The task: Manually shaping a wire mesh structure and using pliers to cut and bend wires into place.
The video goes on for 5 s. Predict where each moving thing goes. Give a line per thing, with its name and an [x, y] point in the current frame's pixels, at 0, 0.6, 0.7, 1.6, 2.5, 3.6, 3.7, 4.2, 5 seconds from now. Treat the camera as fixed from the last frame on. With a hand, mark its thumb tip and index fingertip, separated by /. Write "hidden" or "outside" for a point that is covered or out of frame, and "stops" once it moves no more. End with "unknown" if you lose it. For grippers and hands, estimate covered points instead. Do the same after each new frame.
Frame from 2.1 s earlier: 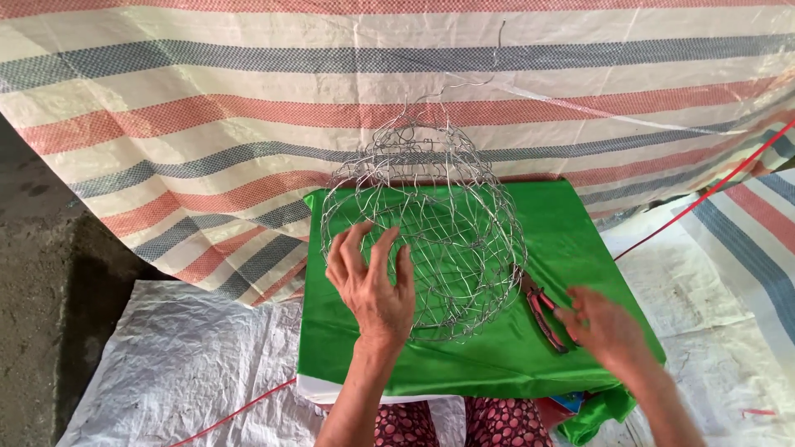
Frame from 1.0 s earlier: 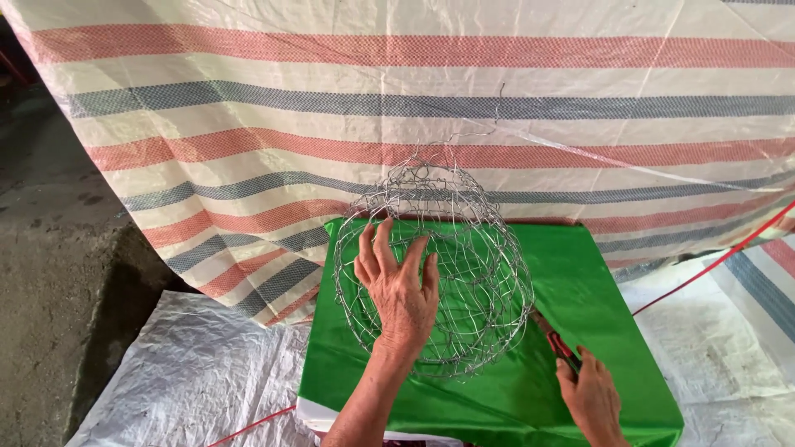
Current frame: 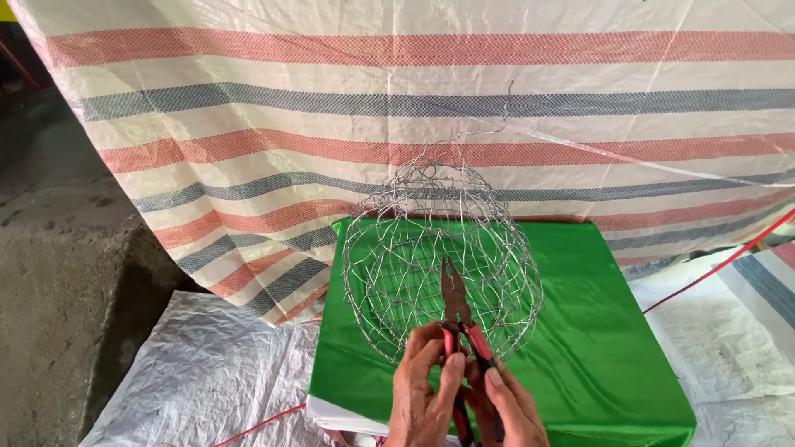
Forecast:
red and black pliers: [462, 329] [436, 299] [435, 299] [419, 295] [411, 285] [414, 281] [412, 281] [407, 274] [408, 264]
left hand: [461, 359]/[469, 363] [415, 309]/[422, 334] [413, 307]/[419, 331] [395, 295]/[403, 324] [397, 266]/[387, 301] [407, 275]/[399, 301] [404, 272]/[393, 302] [421, 281]/[391, 296] [405, 309]/[394, 260]
right hand: [494, 380]/[475, 356] [469, 339]/[439, 327] [467, 339]/[440, 341] [429, 348]/[415, 345] [412, 322]/[393, 318] [415, 307]/[376, 297] [417, 313]/[372, 306] [417, 321]/[398, 330] [496, 285]/[505, 263]

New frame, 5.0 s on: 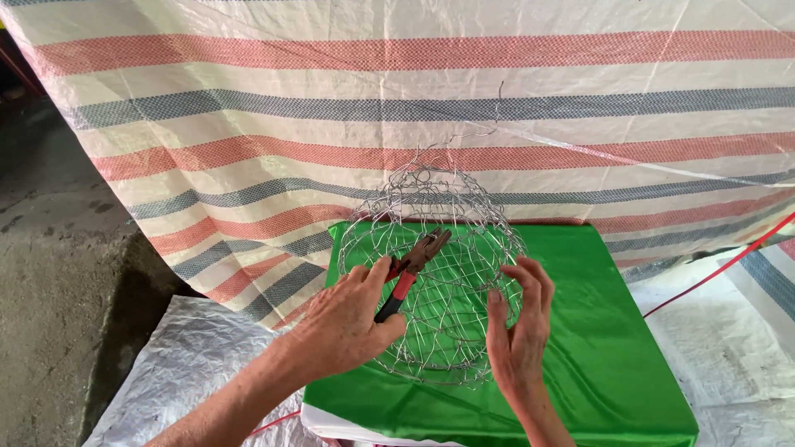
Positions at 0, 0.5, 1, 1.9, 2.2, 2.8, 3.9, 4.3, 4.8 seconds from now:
red and black pliers: [402, 272] [402, 273] [403, 276] [378, 303] [412, 325] [455, 303] [479, 284] [489, 270] [492, 264]
left hand: [398, 318]/[388, 268] [400, 316]/[384, 264] [386, 332]/[383, 263] [351, 333]/[353, 348] [371, 360]/[387, 361] [430, 325]/[453, 342] [488, 317]/[499, 325] [460, 291]/[449, 273] [451, 294]/[447, 280]
right hand: [492, 293]/[500, 271] [478, 288]/[493, 263] [479, 287]/[491, 262] [476, 293]/[497, 266] [452, 398]/[413, 355] [484, 336]/[456, 319] [492, 346]/[496, 275] [516, 313]/[510, 259] [511, 308]/[503, 266]

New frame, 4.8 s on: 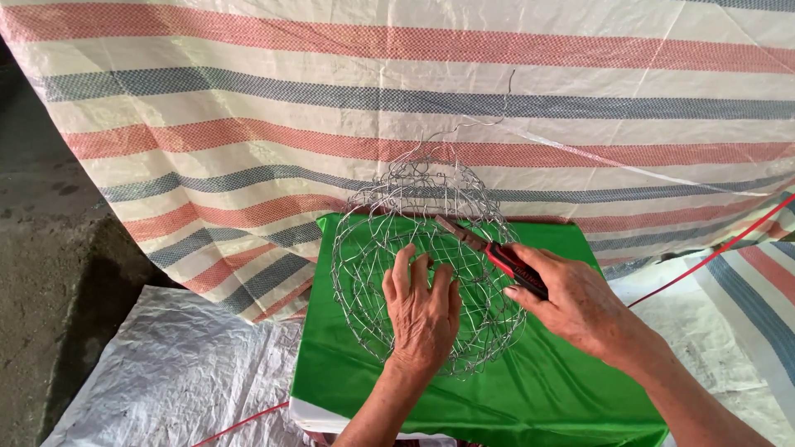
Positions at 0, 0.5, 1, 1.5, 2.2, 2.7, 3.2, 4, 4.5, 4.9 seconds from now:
red and black pliers: [494, 253] [497, 255] [510, 223] [503, 232] [518, 264] [500, 264] [470, 326] [432, 307] stops
left hand: [452, 282]/[449, 268] [451, 281]/[448, 270] [453, 283]/[451, 271] [452, 283]/[449, 272] [449, 284]/[445, 261] [433, 260]/[429, 239] [432, 321]/[435, 302] [425, 311]/[423, 286] [407, 316]/[417, 305] [408, 313]/[422, 306]
right hand: [512, 297]/[506, 256] [509, 301]/[506, 250] [530, 266]/[519, 213] [530, 274]/[535, 254] [543, 317]/[546, 295] [520, 311]/[522, 290] [495, 351]/[469, 347] [440, 341]/[416, 327] [429, 342]/[402, 322] [439, 333]/[411, 320]

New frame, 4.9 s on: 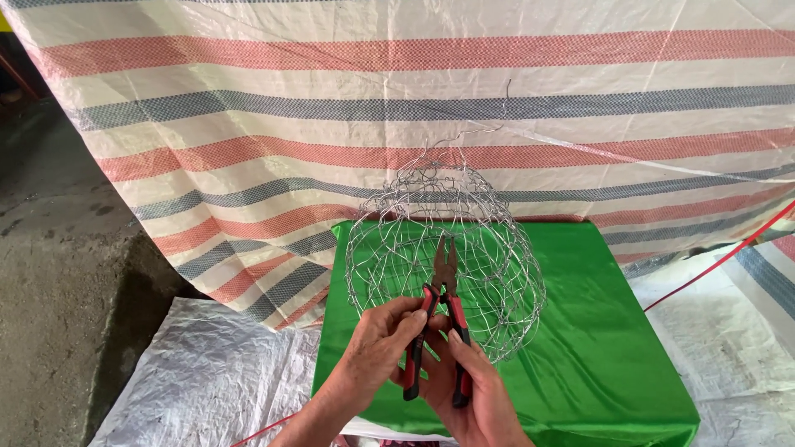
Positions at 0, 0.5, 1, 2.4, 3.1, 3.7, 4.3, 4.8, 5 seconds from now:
red and black pliers: [440, 308] [434, 307] [438, 296] [418, 296] [418, 299] [420, 299] [417, 302] [422, 300] [424, 299]
left hand: [421, 316]/[435, 309] [405, 310]/[421, 316] [410, 295]/[423, 307] [386, 295]/[396, 306] [385, 298]/[392, 317] [391, 300]/[402, 316] [392, 308]/[405, 314] [396, 307]/[412, 308] [397, 308]/[411, 314]
right hand: [452, 335]/[425, 323] [458, 332]/[435, 336] [463, 319]/[435, 317] [417, 332]/[402, 329] [411, 337]/[399, 338] [420, 330]/[394, 331] [419, 330]/[393, 331] [426, 328]/[403, 331] [430, 329]/[407, 330]

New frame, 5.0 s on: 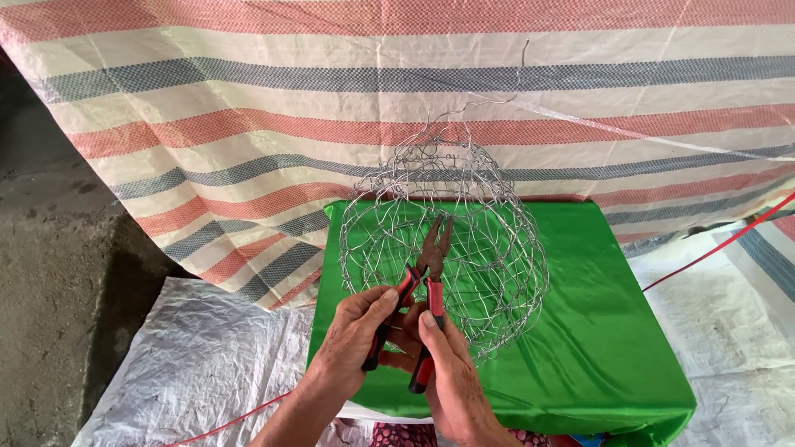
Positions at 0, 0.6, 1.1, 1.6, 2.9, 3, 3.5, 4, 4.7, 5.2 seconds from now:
red and black pliers: [421, 286] [431, 295] [431, 291] [438, 293] [483, 286] [483, 284] [491, 274] [490, 274] [494, 271] [486, 268]
left hand: [392, 295]/[407, 301] [412, 309]/[424, 321] [409, 302]/[427, 313] [420, 310]/[434, 318] [446, 263]/[436, 226] [444, 262]/[437, 230] [436, 258]/[440, 225] [435, 259]/[434, 223] [444, 267]/[433, 229] [445, 267]/[435, 228]
right hand: [427, 317]/[403, 318] [443, 326]/[421, 318] [449, 320]/[429, 309] [451, 313]/[425, 299] [513, 288]/[467, 275] [516, 286]/[489, 294] [518, 266]/[482, 272] [518, 273]/[489, 285] [521, 262]/[509, 286] [511, 263]/[497, 281]

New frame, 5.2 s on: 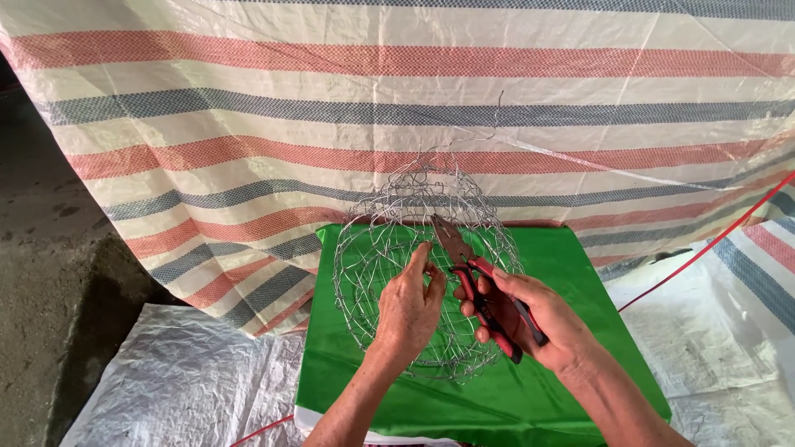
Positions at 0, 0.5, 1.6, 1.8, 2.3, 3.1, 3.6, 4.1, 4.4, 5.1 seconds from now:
red and black pliers: [477, 279] [495, 280] [503, 261] [499, 254] [495, 254] [492, 254] [489, 263] [494, 263] [508, 283] [497, 294]
left hand: [438, 280]/[429, 245] [438, 283]/[427, 248] [444, 287]/[431, 261] [443, 274]/[424, 249] [448, 269]/[437, 242] [448, 267]/[433, 239] [450, 270]/[430, 244] [444, 272]/[427, 246] [429, 284]/[421, 257] [434, 269]/[433, 267]
right hand: [499, 275]/[487, 292] [513, 285]/[484, 283] [519, 296]/[519, 279] [517, 292]/[517, 271] [513, 292]/[518, 269] [512, 285]/[509, 251] [503, 299]/[503, 261] [512, 300]/[518, 284] [527, 304]/[511, 296] [510, 313]/[509, 312]

